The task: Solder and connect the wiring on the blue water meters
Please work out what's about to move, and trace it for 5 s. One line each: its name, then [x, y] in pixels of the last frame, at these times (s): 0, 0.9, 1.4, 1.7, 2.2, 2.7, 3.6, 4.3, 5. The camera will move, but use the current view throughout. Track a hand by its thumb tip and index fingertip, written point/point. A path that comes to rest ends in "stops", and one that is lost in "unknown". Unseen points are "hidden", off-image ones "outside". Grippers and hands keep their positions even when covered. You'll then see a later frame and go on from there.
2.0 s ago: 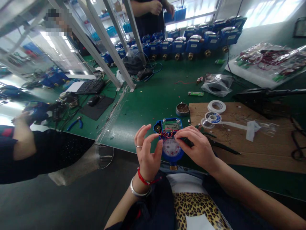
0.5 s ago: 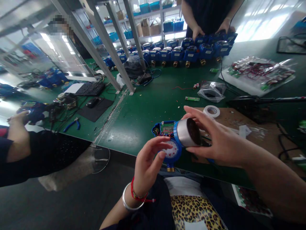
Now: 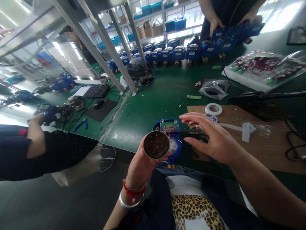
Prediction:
small round metal tin of flux: [156, 146] [155, 146] [158, 141] [159, 141] [161, 143] [157, 143] hidden [155, 111] [155, 111]
left hand: [145, 145]/[155, 135] [146, 150]/[150, 140] [153, 148]/[153, 136] [155, 148]/[153, 136] [163, 152]/[155, 134] [157, 153]/[148, 130] unknown
right hand: [186, 141]/[181, 121] [176, 142]/[172, 142] [173, 140]/[171, 140] [173, 140]/[171, 141] [172, 140]/[170, 140] [173, 140]/[173, 141] [180, 153]/[183, 136] [178, 153]/[179, 139] [179, 140]/[175, 137]

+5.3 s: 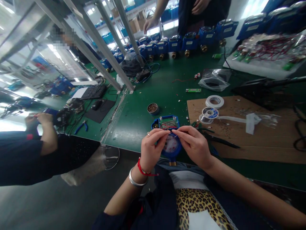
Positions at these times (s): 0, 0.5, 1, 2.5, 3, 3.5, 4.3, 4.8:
black soldering iron: [282, 83] [282, 83] [282, 83] outside [305, 99] [288, 101] [283, 101] [280, 107]
right hand: [180, 137]/[171, 131] [181, 136]/[176, 125] [199, 139]/[197, 128] outside [277, 101]/[268, 94] [252, 106]/[255, 105] [247, 107]/[249, 105] [261, 109]/[269, 102]

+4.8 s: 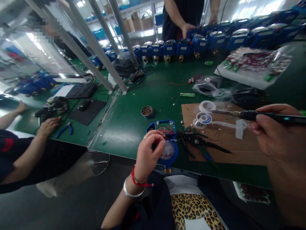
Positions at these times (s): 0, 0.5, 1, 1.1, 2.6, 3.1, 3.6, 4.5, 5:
black soldering iron: [270, 118] [231, 139] [227, 146] [227, 146] outside hidden hidden [251, 93] [251, 93]
left hand: [163, 141]/[165, 144] [163, 140]/[165, 142] [163, 140]/[165, 143] [164, 140]/[166, 143] [164, 140]/[166, 141] [164, 140]/[165, 141] [163, 141]/[165, 143] [165, 149]/[166, 147] [159, 143]/[159, 145]
right hand: [253, 118]/[259, 112] [215, 139]/[217, 132] [204, 144]/[206, 139] [204, 144]/[206, 140] [285, 102]/[291, 101] unknown

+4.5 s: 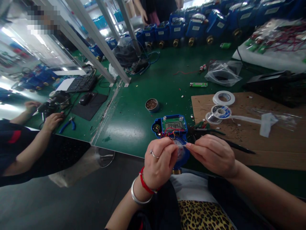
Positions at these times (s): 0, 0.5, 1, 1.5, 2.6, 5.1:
blue water meter with exposed circuit board: [173, 138] [173, 138] [173, 138] [173, 138] [117, 136] hidden
left hand: [176, 150]/[177, 148] [168, 143]/[169, 145] [170, 144]/[171, 146] [171, 143]/[172, 145] [109, 138]/[113, 135] [125, 147]/[126, 136]
right hand: [189, 150]/[186, 147] [182, 139]/[179, 138] [184, 145]/[181, 145] [177, 145]/[174, 144] [175, 160]/[169, 155] unknown

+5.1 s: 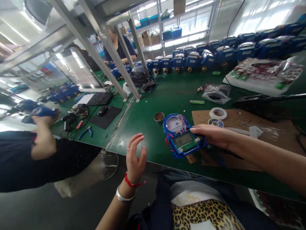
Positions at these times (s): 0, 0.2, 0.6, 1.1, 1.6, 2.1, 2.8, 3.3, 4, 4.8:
blue water meter with exposed circuit board: hidden [163, 145] [168, 142] [169, 143] [168, 143] [174, 136] stops
small dark-handled wire cutters: hidden hidden hidden hidden hidden hidden hidden [198, 142] [190, 140] [188, 141]
left hand: [144, 147]/[145, 138] [143, 140]/[145, 132] [152, 136]/[156, 131] [157, 144]/[157, 139] [159, 145]/[157, 138] [176, 141]/[177, 133] [179, 137]/[178, 136] [178, 135]/[178, 136] [177, 135]/[178, 136] [175, 134]/[177, 136]

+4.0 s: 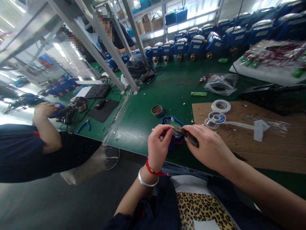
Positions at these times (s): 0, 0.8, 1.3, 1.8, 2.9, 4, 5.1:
small dark-handled wire cutters: [186, 135] [184, 136] [185, 137] hidden [193, 128] [184, 146] [185, 147]
left hand: [172, 130]/[173, 131] [170, 129]/[172, 131] [171, 129]/[173, 130] [171, 128]/[172, 131] [155, 133]/[156, 132] [159, 141]/[159, 141] [165, 141]/[169, 140]

